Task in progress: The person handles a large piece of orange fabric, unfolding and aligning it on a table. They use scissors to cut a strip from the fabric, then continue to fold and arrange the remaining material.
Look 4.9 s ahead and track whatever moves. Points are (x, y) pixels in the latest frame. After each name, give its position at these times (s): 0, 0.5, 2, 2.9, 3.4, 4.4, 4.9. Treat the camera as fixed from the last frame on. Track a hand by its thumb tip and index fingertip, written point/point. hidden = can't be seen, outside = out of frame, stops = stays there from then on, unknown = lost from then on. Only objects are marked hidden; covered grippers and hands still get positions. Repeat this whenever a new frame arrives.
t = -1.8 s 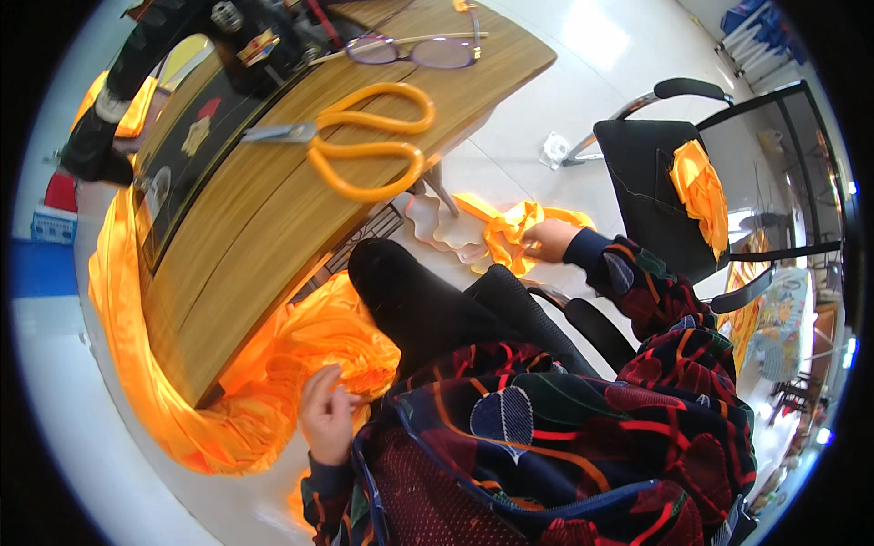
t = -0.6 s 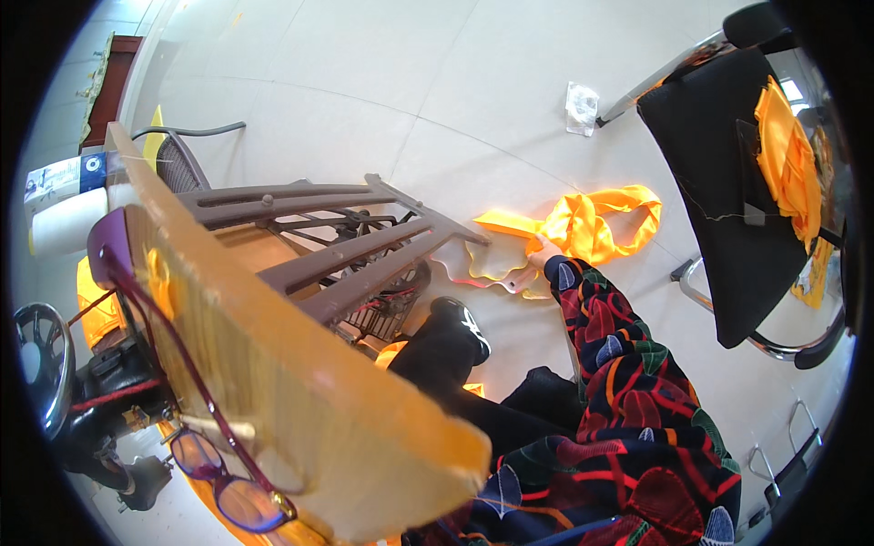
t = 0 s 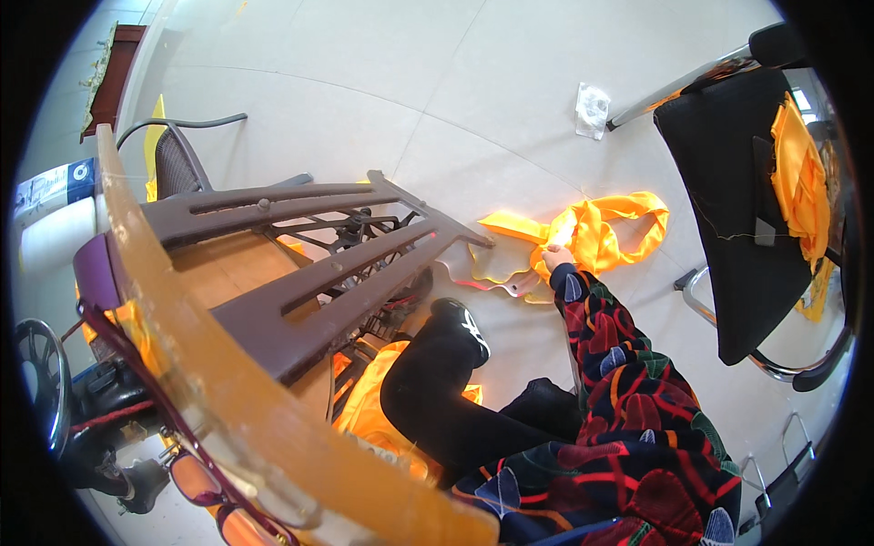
long orange satin strip: (587, 232) (595, 267) (349, 522) outside outside outside outside
left hand: (324, 520)/(266, 523) (327, 515)/(269, 517) outside/(308, 542) outside outside outside/(285, 544) outside
right hand: (541, 251)/(546, 246) (524, 319)/(525, 305) (464, 450)/(457, 443) (427, 485)/(430, 477) (427, 482)/(438, 473) (441, 484)/(442, 470) (458, 467)/(461, 449)

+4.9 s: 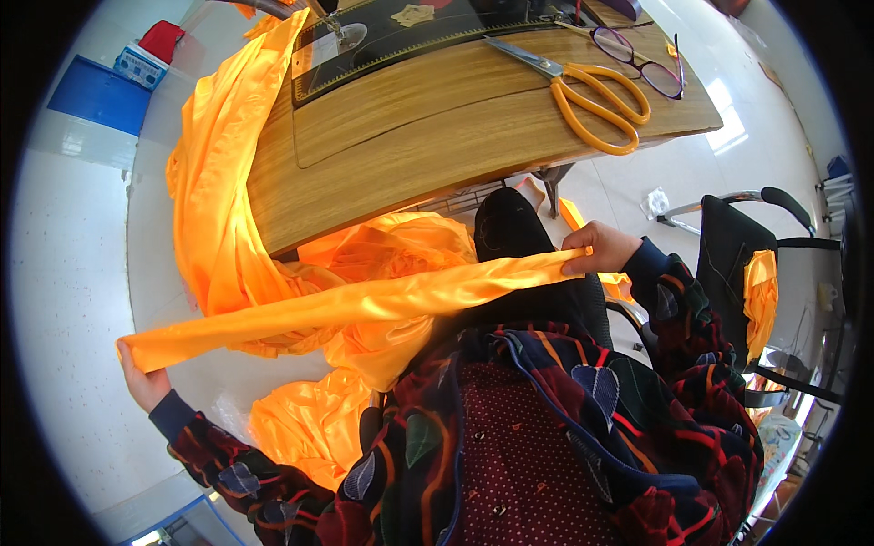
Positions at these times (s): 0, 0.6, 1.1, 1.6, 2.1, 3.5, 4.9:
long orange satin strip: (369, 300) (408, 306) (510, 274) (476, 290) (411, 292) (390, 331) (342, 271)
left hand: (119, 345)/(127, 336) (131, 372)/(125, 373) (472, 284)/(477, 268) (439, 283)/(454, 300) (294, 301)/(315, 295) (149, 388)/(153, 374) (394, 368)/(343, 213)
right hand: (566, 272)/(567, 264) (569, 251)/(569, 263) (545, 249)/(541, 266) (524, 255)/(516, 241) (545, 261)/(529, 253) (540, 256)/(541, 251) (172, 224)/(93, 227)

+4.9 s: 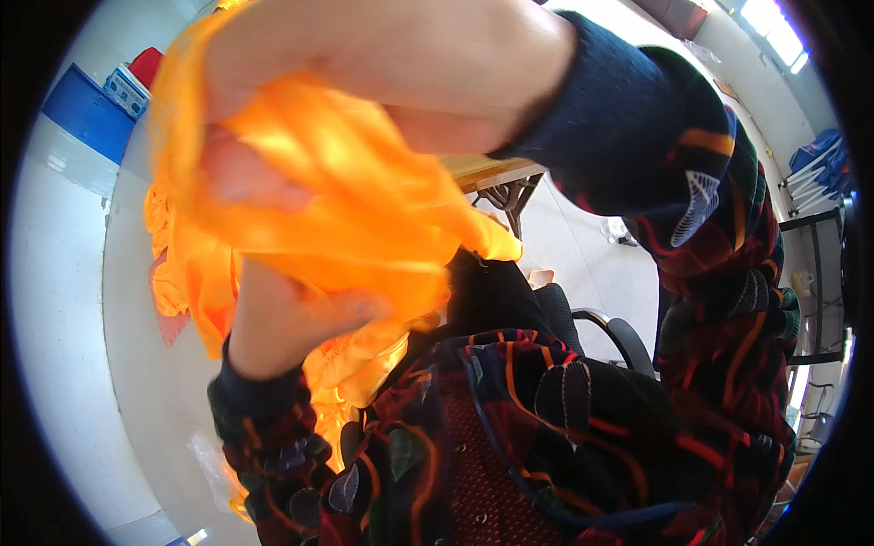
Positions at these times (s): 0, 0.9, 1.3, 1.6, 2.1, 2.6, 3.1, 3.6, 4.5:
long orange satin strip: (348, 205) (421, 247) (440, 300) (435, 325) (380, 347) (392, 341) (396, 342) (369, 345) (371, 344)
left hand: (378, 312)/(341, 191) (270, 366)/(278, 351) (282, 358)/(289, 345) (353, 350)/(358, 340) (368, 363)/(367, 349) (343, 380)/(345, 365) (334, 384)/(337, 374) (275, 377)/(284, 365) (166, 410)/(166, 404)

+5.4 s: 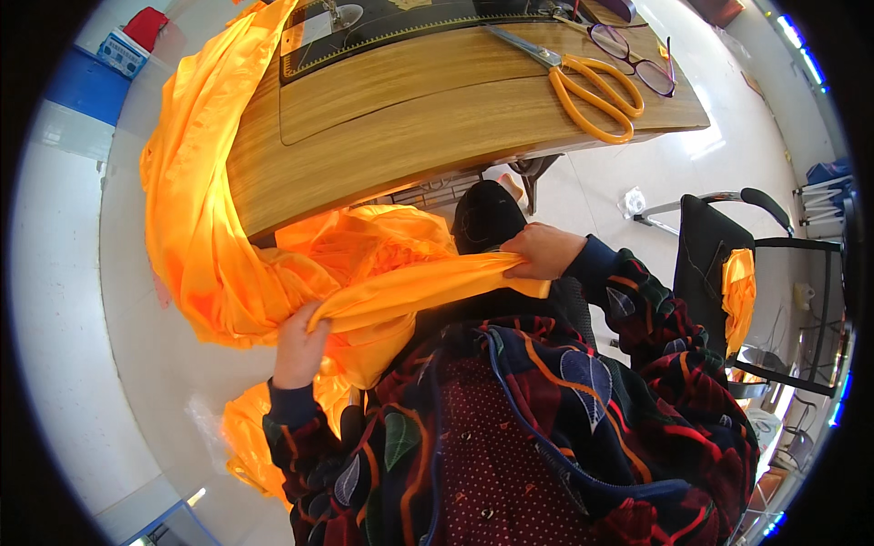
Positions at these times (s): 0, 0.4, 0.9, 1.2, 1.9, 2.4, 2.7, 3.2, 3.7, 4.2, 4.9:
long orange satin strip: (417, 287) (402, 299) (411, 296) (458, 282) (376, 294) (369, 300) (374, 296) (363, 304) (359, 319) (441, 276) (463, 272)
large pleated orange satin fabric: (194, 212) (194, 212) (194, 212) (194, 212) (194, 212) (194, 212) (194, 212) (194, 212) (194, 212) (194, 212) (205, 254)
left hand: (327, 323)/(328, 307) (311, 354)/(312, 342) (337, 357)/(322, 342) (441, 296)/(437, 278) (475, 292)/(469, 281) (461, 298)/(463, 286) (459, 300)/(462, 278) (435, 281)/(446, 267) (466, 283)/(467, 246) (401, 299)/(399, 274) (247, 330)/(244, 313)
right hand: (506, 276)/(514, 262) (502, 268)/(500, 257) (500, 265)/(493, 262) (497, 283)/(498, 287) (495, 288)/(492, 277) (499, 288)/(493, 272) (496, 286)/(493, 269) (490, 269)/(484, 249) (463, 259)/(461, 253) (537, 200)/(516, 201) (693, 154)/(683, 145)

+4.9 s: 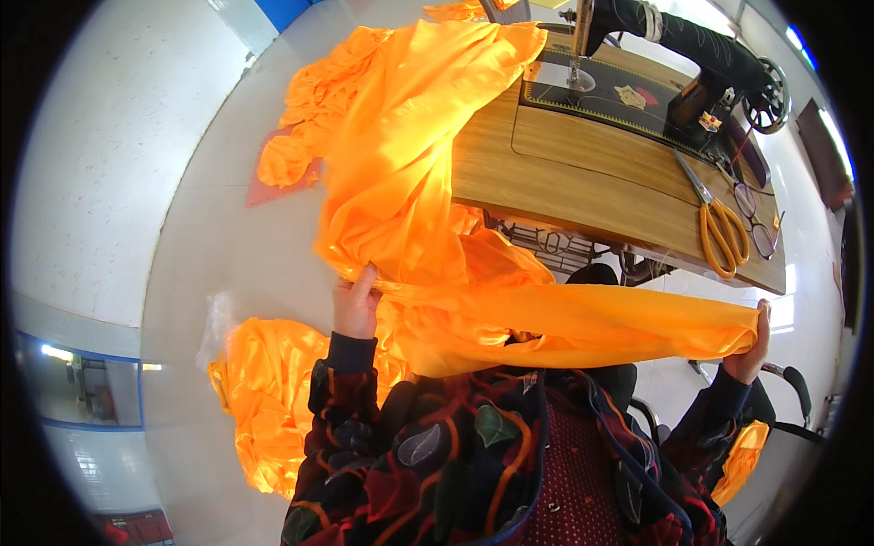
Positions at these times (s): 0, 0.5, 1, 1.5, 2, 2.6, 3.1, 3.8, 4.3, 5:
long orange satin strip: (560, 325) (529, 334) (487, 341) stops
large pleated orange satin fabric: (389, 184) (401, 188) (407, 158) (534, 161) (488, 160) (456, 186) (449, 180) (448, 172) (454, 160) (460, 169)
left hand: (368, 267)/(371, 252) (338, 262)/(351, 235) (331, 256)/(345, 214) (353, 280)/(371, 209) (390, 366)/(381, 365) (410, 383)/(403, 383) (423, 371)/(417, 371) (418, 378)/(413, 378) (409, 369)/(405, 368) (439, 271)/(438, 267)
right hand: (764, 311)/(760, 300) (624, 305)/(621, 291) (494, 285)/(494, 265) (678, 332)/(683, 305) (650, 312)/(640, 307) (643, 294)/(631, 302) (640, 287)/(622, 301) (608, 301)/(594, 290) (599, 280)/(587, 269) (591, 301)/(584, 286)

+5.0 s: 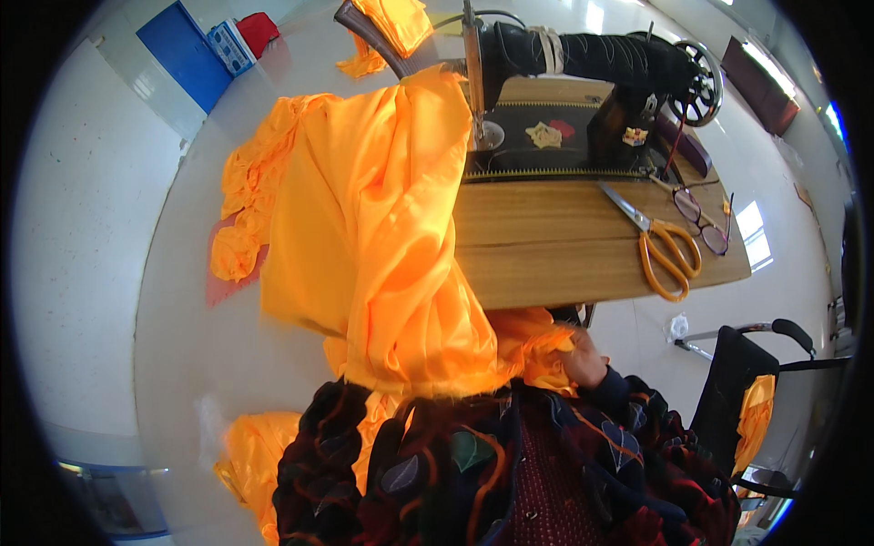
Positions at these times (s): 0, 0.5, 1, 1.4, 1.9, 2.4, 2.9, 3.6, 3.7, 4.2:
large pleated orange satin fabric: (389, 259) (389, 280) (398, 278) (390, 289) (369, 315) (424, 339) (512, 367) (473, 307) (487, 305) (490, 314)
left hand: (400, 348)/(399, 343) (356, 363)/(366, 355) (366, 339)/(362, 319) (341, 347)/(337, 323) (247, 350)/(262, 315) (129, 306)/(156, 263) (369, 520)/(386, 492) (452, 350)/(470, 309) (461, 330)/(497, 294) (248, 132)/(276, 139)
right hand: (549, 348)/(539, 336) (578, 343)/(563, 335) (538, 427)/(530, 413) (510, 452)/(505, 438) (524, 429)/(511, 416) (619, 323)/(606, 306) (775, 331)/(770, 304) (712, 336)/(702, 322) (709, 335)/(700, 322) (638, 338)/(633, 326)

